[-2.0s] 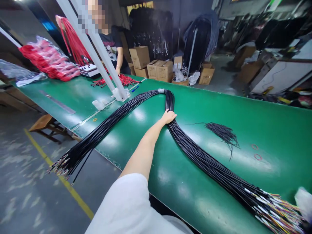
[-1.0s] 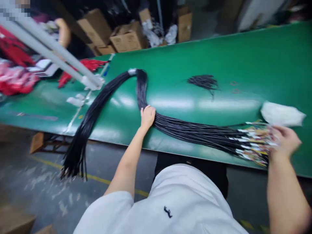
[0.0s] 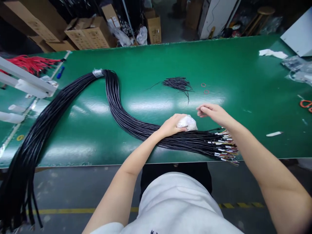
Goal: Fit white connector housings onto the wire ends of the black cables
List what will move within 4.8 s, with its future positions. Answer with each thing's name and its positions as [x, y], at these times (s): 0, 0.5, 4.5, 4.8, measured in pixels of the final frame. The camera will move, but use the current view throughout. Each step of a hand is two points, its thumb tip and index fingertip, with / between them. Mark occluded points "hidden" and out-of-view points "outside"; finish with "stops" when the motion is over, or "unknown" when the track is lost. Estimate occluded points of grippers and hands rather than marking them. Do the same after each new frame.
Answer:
plastic bag of white housings: [187, 123] [186, 117] [184, 120] [179, 119]
left hand: [187, 129]/[187, 116] [184, 119]/[181, 113] [174, 117]/[182, 117] [173, 116]/[175, 112]
right hand: [196, 111]/[193, 113] [185, 110]/[184, 104] unknown

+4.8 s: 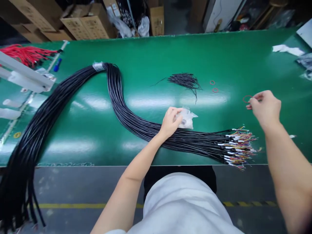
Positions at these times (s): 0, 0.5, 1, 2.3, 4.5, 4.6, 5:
plastic bag of white housings: [186, 118] [186, 119] [188, 110] [195, 119] [189, 117] [194, 116] [206, 115]
red rubber band: [247, 99] [250, 103] [253, 107] stops
left hand: [181, 116]/[184, 112] [181, 115]/[181, 116] [174, 108]/[172, 102] [181, 117]/[183, 118] unknown
right hand: [249, 100]/[249, 99] [217, 107]/[213, 108] [191, 110]/[188, 106] [197, 111]/[196, 110] [199, 111]/[202, 111] [202, 112]/[204, 111] [212, 114]/[212, 109]

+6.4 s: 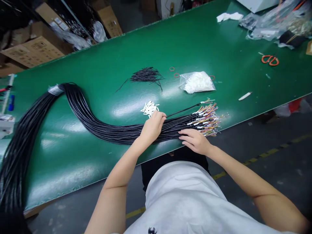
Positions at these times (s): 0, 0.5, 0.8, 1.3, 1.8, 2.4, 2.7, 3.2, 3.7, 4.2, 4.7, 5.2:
single black cable: [139, 125] [124, 164] [116, 167] [112, 156] [123, 160] [119, 159] [118, 157] [117, 147] [117, 148] [117, 153] stops
left hand: [163, 117]/[165, 118] [160, 151]/[163, 148] [160, 128]/[161, 128] [157, 135]/[163, 135] [162, 144]/[165, 141] [159, 121]/[158, 122] [154, 112]/[152, 116] [153, 114]/[151, 117] [151, 111]/[153, 115] [155, 116]/[155, 119] [155, 117]/[155, 118] [154, 119]/[152, 122]
right hand: [183, 140]/[178, 137] [164, 136]/[166, 143] [158, 141]/[162, 143] [173, 110]/[177, 107] [177, 110]/[174, 110] [155, 130]/[160, 133] [150, 115]/[154, 116] [154, 113]/[157, 117] [154, 119]/[157, 120] [155, 121]/[157, 118] [156, 116]/[157, 118] [156, 116]/[160, 116]

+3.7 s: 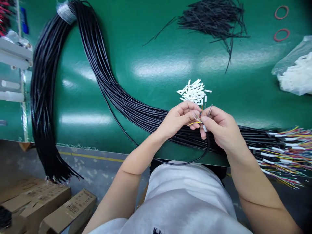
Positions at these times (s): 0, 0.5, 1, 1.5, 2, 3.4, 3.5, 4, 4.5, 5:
single white connector housing: hidden hidden hidden hidden [189, 104] [199, 115] [199, 115] [200, 119] [194, 112] [194, 111]
left hand: [204, 109]/[198, 111] [201, 116]/[197, 118] [202, 116]/[198, 116] [196, 117]/[191, 121] [190, 108]/[188, 108] [203, 117]/[201, 113] [203, 118]/[201, 114] [207, 123]/[202, 118] [196, 112]/[199, 111] [197, 108]/[196, 112]
right hand: [197, 117]/[202, 122] [196, 121]/[203, 118] [204, 114]/[203, 118] [204, 116]/[210, 118] [201, 114]/[201, 118] [208, 116]/[209, 122] [208, 116]/[208, 121] [207, 118]/[207, 123] [208, 111]/[208, 113] [217, 105]/[212, 109]

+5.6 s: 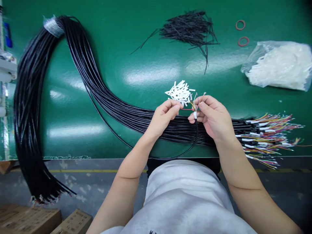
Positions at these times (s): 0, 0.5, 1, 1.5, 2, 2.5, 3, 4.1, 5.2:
single white connector housing: [179, 109] [179, 108] [179, 108] [181, 108] [183, 111] [185, 112] [184, 114] [186, 116] [181, 109]
left hand: [182, 105]/[182, 109] [181, 105]/[181, 109] [181, 105]/[180, 109] [184, 106]/[182, 111] [188, 110]/[184, 111] [190, 112]/[187, 113] [188, 113]/[187, 111] [194, 119]/[184, 114] [185, 106]/[184, 108]
right hand: [196, 100]/[195, 103] [197, 101]/[197, 105] [197, 100]/[198, 106] [192, 104]/[196, 109] [185, 114]/[191, 117] [191, 113]/[192, 115] [193, 115]/[192, 116] [191, 115]/[191, 117] [196, 102]/[198, 108]

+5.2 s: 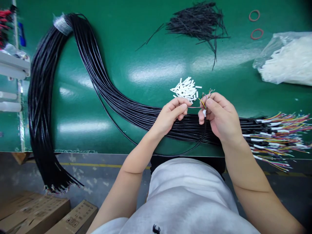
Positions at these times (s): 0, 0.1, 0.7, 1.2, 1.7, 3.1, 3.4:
single black cable: [133, 142] [133, 142] [133, 143] [133, 144] [124, 144] [120, 143] [116, 141]
left hand: [192, 103]/[190, 105] [192, 102]/[190, 105] [192, 104]/[190, 106] [195, 109]/[194, 106] [191, 110]/[186, 113] [197, 108]/[190, 108] [197, 109]/[190, 108]
right hand: [204, 98]/[205, 105] [203, 99]/[205, 105] [204, 99]/[208, 102] [193, 112]/[201, 111] [194, 109]/[194, 113] stops

